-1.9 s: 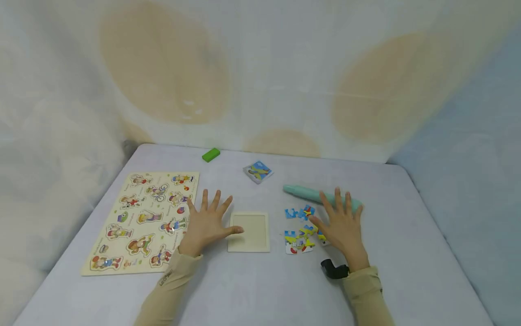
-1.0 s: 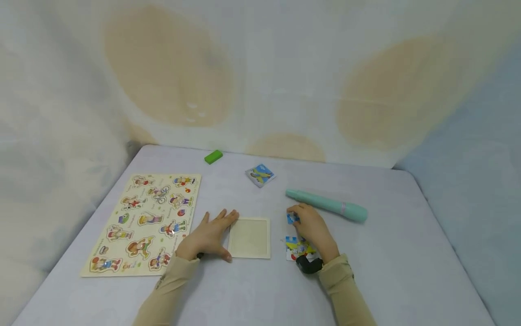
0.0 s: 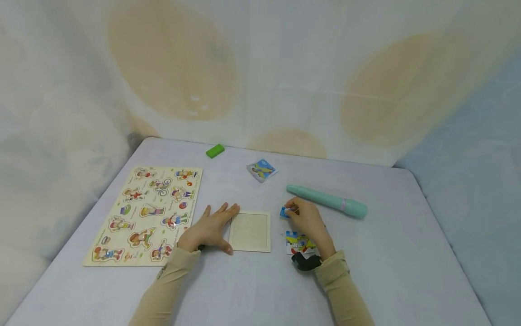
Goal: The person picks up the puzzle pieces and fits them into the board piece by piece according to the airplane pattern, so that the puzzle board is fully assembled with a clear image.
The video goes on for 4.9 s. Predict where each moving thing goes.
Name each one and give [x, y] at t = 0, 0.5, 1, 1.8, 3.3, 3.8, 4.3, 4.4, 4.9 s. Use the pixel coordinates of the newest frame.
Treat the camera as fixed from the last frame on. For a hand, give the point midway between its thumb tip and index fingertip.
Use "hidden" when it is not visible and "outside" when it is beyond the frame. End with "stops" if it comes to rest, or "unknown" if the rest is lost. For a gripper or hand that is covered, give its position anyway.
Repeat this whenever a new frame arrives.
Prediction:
blue sky corner puzzle piece: [285, 212] [273, 213] [254, 214] [240, 218] stops
right hand: [286, 209] [274, 211] [255, 211] [242, 215] [280, 204] [303, 212] [309, 214] stops

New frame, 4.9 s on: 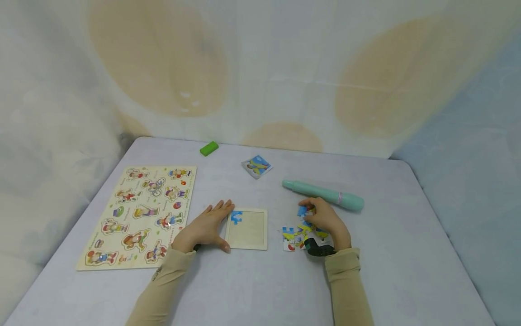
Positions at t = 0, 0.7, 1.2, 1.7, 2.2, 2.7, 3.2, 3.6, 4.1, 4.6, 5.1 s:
blue sky edge puzzle piece: [302, 212] [290, 208] [274, 208] [254, 212] [248, 215] stops
airplane tail puzzle piece: [311, 206] [311, 206] [311, 206] [311, 206] [311, 206] [311, 206] [311, 206] [311, 206] [303, 206] [295, 206] [289, 205]
right hand: [303, 211] [294, 201] [280, 204] [262, 210] [255, 214] [255, 216] [253, 216] [260, 207] [289, 197] [291, 202] [289, 205]

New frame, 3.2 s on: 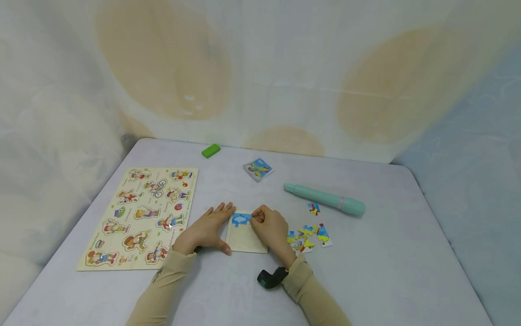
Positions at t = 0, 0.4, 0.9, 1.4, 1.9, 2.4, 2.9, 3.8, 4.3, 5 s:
airplane tail puzzle piece: [313, 208] [313, 208] [305, 208] [297, 208] [290, 208] [288, 211] [287, 214] [260, 220] stops
right hand: [254, 218] [261, 210] [291, 200] [292, 205] [289, 208] [288, 211] [286, 208] [262, 214] [261, 214] [280, 211]

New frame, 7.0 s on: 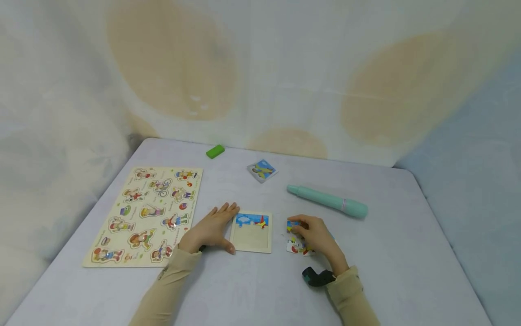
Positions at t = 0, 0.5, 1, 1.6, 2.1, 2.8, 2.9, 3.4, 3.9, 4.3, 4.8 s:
airplane nose puzzle piece: [293, 225] [257, 228] [243, 230] stops
yellow fuselage puzzle piece: [310, 233] [310, 233] [310, 233] [310, 233] [310, 233] [310, 233] [310, 233] [304, 232] [308, 232] [302, 226] [270, 215]
right hand: [290, 224] [259, 222] [246, 227] [242, 228] [251, 220] [310, 226] [310, 228] [307, 230] [307, 232] [304, 222] [274, 212]

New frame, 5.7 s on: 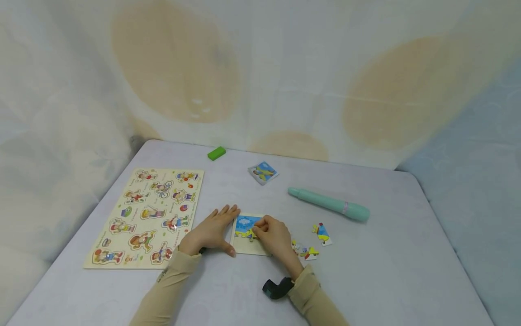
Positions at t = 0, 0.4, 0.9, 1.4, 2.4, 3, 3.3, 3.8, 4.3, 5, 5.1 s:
blue and yellow wing puzzle piece: hidden hidden hidden hidden [320, 228] [321, 227] [318, 228] [317, 226] [311, 224] [309, 224] [307, 224]
right hand: [255, 227] [256, 229] [263, 227] [303, 222] [318, 230] [317, 226] [317, 228] [317, 221] [309, 221] stops

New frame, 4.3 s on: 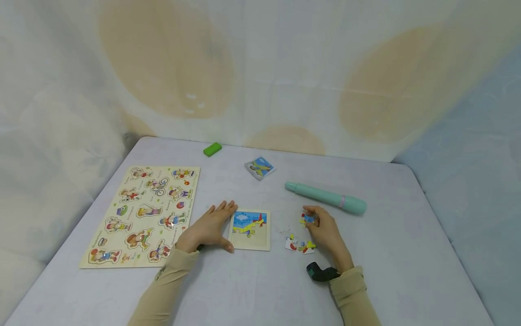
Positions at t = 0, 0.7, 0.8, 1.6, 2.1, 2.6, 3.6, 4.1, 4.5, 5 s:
blue and yellow wing puzzle piece: [309, 218] [307, 219] [304, 219] [262, 227] stops
right hand: [306, 216] [308, 215] [307, 215] [265, 222] [262, 225] [263, 224] [289, 219] [293, 239] [294, 244] [292, 240]

